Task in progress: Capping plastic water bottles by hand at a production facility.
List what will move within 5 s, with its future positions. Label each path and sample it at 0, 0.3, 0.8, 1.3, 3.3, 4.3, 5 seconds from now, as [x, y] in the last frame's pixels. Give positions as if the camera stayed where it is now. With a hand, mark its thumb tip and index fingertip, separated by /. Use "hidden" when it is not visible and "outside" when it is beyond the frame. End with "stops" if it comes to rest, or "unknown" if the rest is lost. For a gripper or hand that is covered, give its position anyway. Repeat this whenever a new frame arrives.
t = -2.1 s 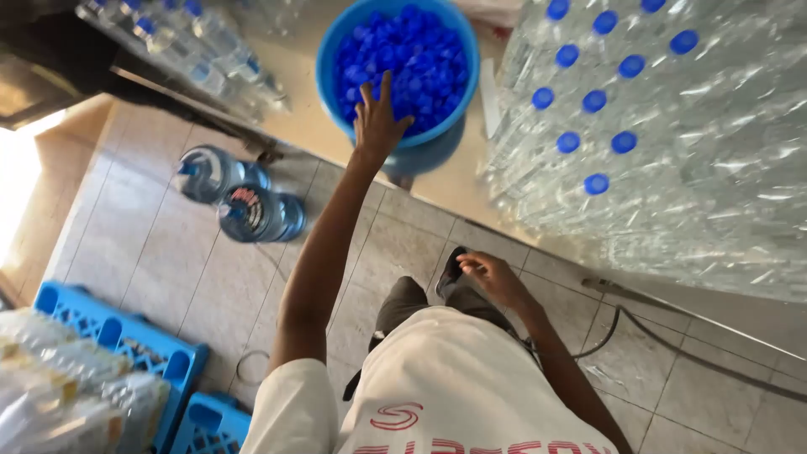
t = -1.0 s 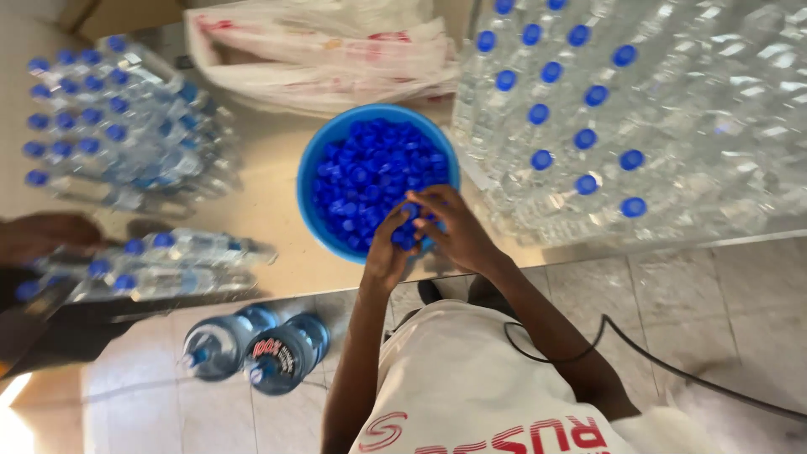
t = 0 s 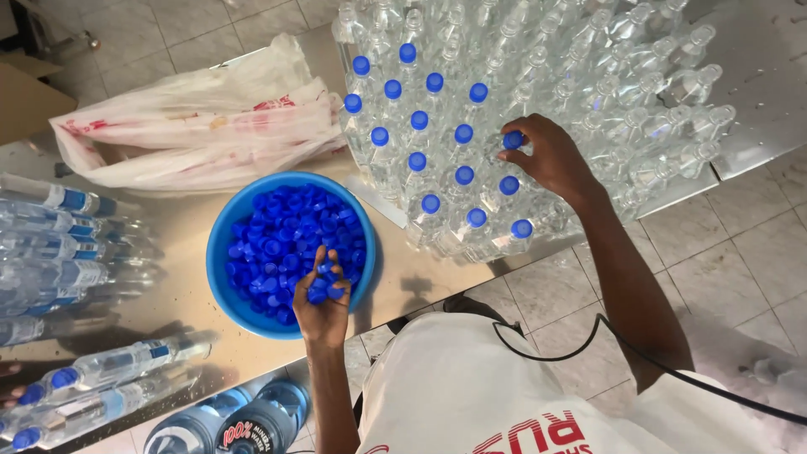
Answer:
handful of blue bottle caps: [324, 285] [356, 269] [386, 262] [418, 287] [388, 314] [464, 335] [524, 319]
blue bottle cap: hidden hidden hidden [441, 243] hidden [548, 164] [548, 164]
left hand: [315, 272]/[322, 250] [351, 259]/[357, 236] [379, 245]/[386, 240] [412, 251]/[435, 250] [375, 286]/[391, 286] [449, 299]/[465, 298] [508, 289]/[525, 294]
right hand: [505, 157]/[505, 132] [506, 141]/[499, 140] [500, 144]/[503, 135] [443, 252]/[432, 229] [537, 211]/[521, 201] [555, 221]/[551, 194] [557, 208]/[544, 207]

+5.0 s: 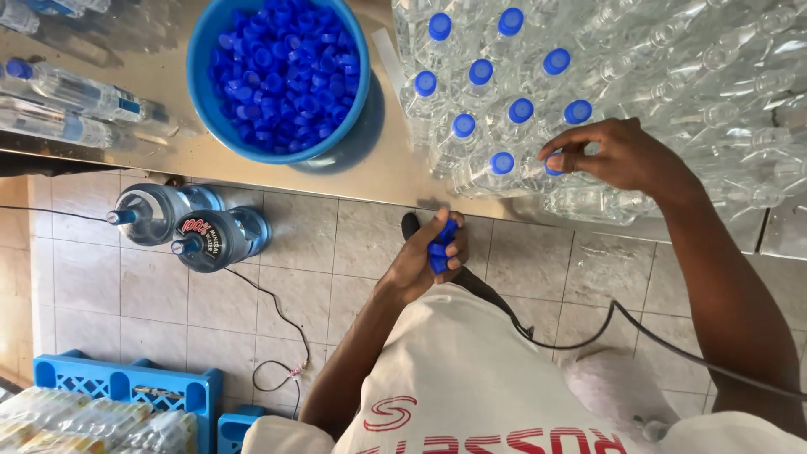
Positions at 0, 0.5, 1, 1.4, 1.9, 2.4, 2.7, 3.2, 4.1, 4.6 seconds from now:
handful of blue bottle caps: [441, 247] [452, 260] [425, 234] [367, 210] [442, 224] [547, 231] [544, 220] [530, 214] [470, 218] [491, 204]
blue bottle cap: hidden hidden [617, 163] [611, 148] [607, 156] [626, 151] stops
left hand: [444, 211]/[459, 227] [463, 235]/[491, 205] [443, 196]/[467, 206] [355, 171]/[382, 183] [420, 177]/[432, 207] [515, 168]/[530, 220] [530, 148]/[545, 200] [518, 158]/[559, 162] [475, 208]/[490, 181] [506, 189]/[506, 148]
right hand: [552, 165]/[542, 159] [483, 245]/[478, 215] [596, 184]/[616, 151] [600, 166]/[606, 137] [601, 151]/[590, 154] [589, 224]/[585, 194] [549, 217]/[545, 195] [548, 197]/[542, 179] [622, 64]/[606, 61] [628, 67]/[634, 43]

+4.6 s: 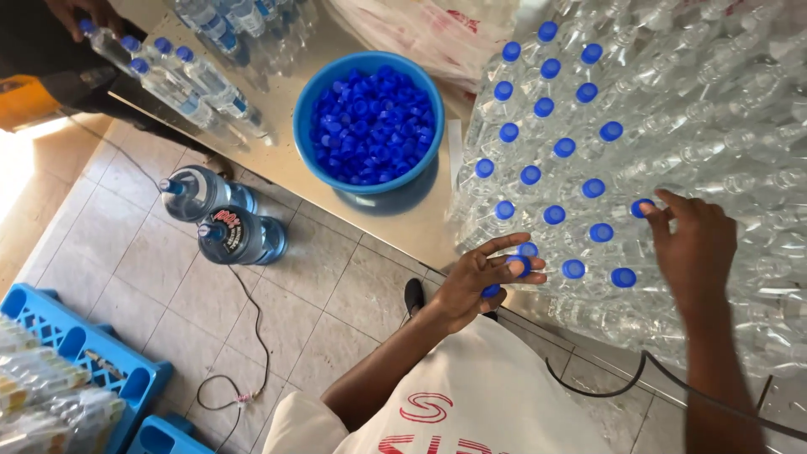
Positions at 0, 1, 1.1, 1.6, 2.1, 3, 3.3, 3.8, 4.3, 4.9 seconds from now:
handful of blue bottle caps: [503, 277] [460, 279] [452, 280] hidden hidden hidden hidden hidden hidden hidden
blue bottle cap: hidden hidden hidden [472, 259] [540, 269] [659, 115] [658, 122] [664, 122] stops
handful of blue bottle caps: hidden hidden hidden hidden hidden hidden hidden hidden [380, 132] [392, 143]
left hand: [520, 268]/[529, 239] [463, 241]/[482, 255] [453, 242]/[471, 256] [477, 274]/[488, 246] [535, 271]/[546, 226] [389, 214]/[398, 210] [388, 152]/[383, 142] [423, 140]/[421, 117] [377, 111]/[380, 110] [383, 115]/[408, 128]
right hand: [644, 213]/[652, 198] [629, 174]/[638, 151] [638, 168]/[638, 154] [651, 158]/[642, 160] [550, 287]/[535, 247] [651, 106]/[652, 112] [657, 110]/[652, 115] [667, 109]/[667, 116] [688, 101]/[698, 90] [442, 153]/[442, 117]

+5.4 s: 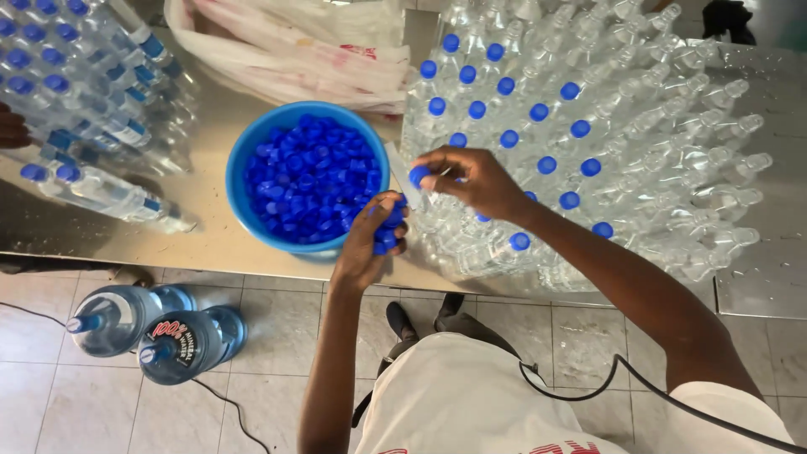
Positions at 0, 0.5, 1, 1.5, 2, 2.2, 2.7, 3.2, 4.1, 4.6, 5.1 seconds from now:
handful of blue bottle caps: [388, 227] [364, 228] [388, 230] [405, 208] [370, 208] [376, 209] [344, 212] [356, 206] [380, 191] [357, 202] [335, 209]
blue bottle cap: [420, 177] [540, 62] stops
blue bottle cap: hidden hidden hidden hidden [387, 182] [400, 178] [487, 21] [487, 27] [475, 12] stops
blue bottle cap: hidden hidden hidden hidden hidden hidden hidden hidden [380, 149] outside [486, 10]
left hand: [390, 200]/[402, 198] [355, 206]/[360, 205] [376, 208]/[382, 206] [397, 187]/[403, 182] [379, 185]/[386, 176] [385, 184]/[400, 160] [343, 187]/[355, 187] [356, 186]/[361, 182] [386, 163]/[389, 149] [369, 179]/[366, 183] [318, 185]/[331, 196]
right hand: [424, 184]/[419, 163] [547, 53]/[535, 54] [528, 58]/[523, 63] [537, 58]/[537, 52] [395, 180]/[380, 172] [404, 180]/[398, 167] [480, 26]/[485, 7] [474, 16]/[476, 20] [383, 151]/[371, 125] outside [474, 15]/[466, 23]

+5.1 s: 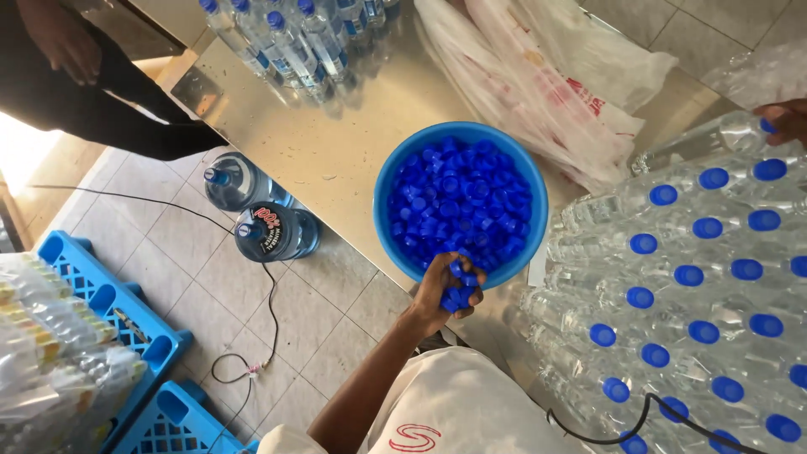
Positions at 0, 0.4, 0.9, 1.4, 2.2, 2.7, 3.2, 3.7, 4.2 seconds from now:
handful of blue bottle caps: [459, 288] [469, 285] [485, 292] [460, 295] [460, 281] [460, 278] [460, 272] [460, 275] [522, 268]
blue bottle cap: [767, 125] [769, 122] [769, 129] [767, 127] [761, 123] [772, 117] [785, 108] [803, 98] [687, 285]
clear plastic water bottle: [697, 144] [697, 144] [697, 144] [697, 144] [697, 144] [703, 139] [709, 133] [717, 126] [587, 303]
left hand: [457, 254]/[462, 271] [478, 252]/[497, 261] [500, 258]/[511, 270] [472, 265]/[483, 272] [467, 254]/[479, 259] [468, 249]/[479, 256] [465, 247]/[478, 244] [485, 252]/[493, 240] [535, 358]/[560, 267]
right hand: [747, 124]/[727, 122] [758, 139]/[751, 123] outside [750, 140]/[756, 120] [739, 139]/[743, 126] unknown

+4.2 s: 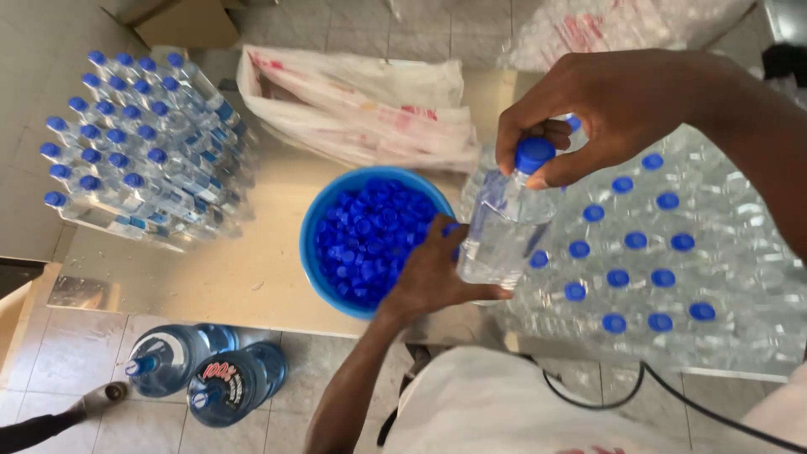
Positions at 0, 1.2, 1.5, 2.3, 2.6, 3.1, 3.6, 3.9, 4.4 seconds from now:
handful of blue bottle caps: [450, 235] [407, 290] [399, 290] [368, 285] [360, 279] [368, 266] [365, 267] [366, 265] [370, 259]
blue bottle cap: [535, 155] [578, 229] [592, 250] [585, 243] [585, 244] [583, 220] [579, 220] [558, 212] [527, 199]
clear plastic water bottle: [504, 223] [496, 279] [497, 285] [469, 264] [462, 258] [466, 244] [466, 244] [464, 241] [453, 241]
left hand: [503, 290]/[477, 218] [494, 333]/[435, 283] [483, 325]/[422, 278] [445, 297]/[384, 259] [439, 286]/[375, 250] [451, 278]/[383, 240] [444, 274]/[379, 242] [442, 274]/[379, 240] [439, 282]/[389, 244]
right hand: [538, 181]/[512, 166] [607, 246]/[544, 222] [620, 274]/[559, 247] [595, 283]/[560, 238] [593, 285]/[553, 239] [591, 262]/[555, 209] [585, 258]/[551, 210] [557, 224]/[517, 200] [548, 224]/[516, 186]

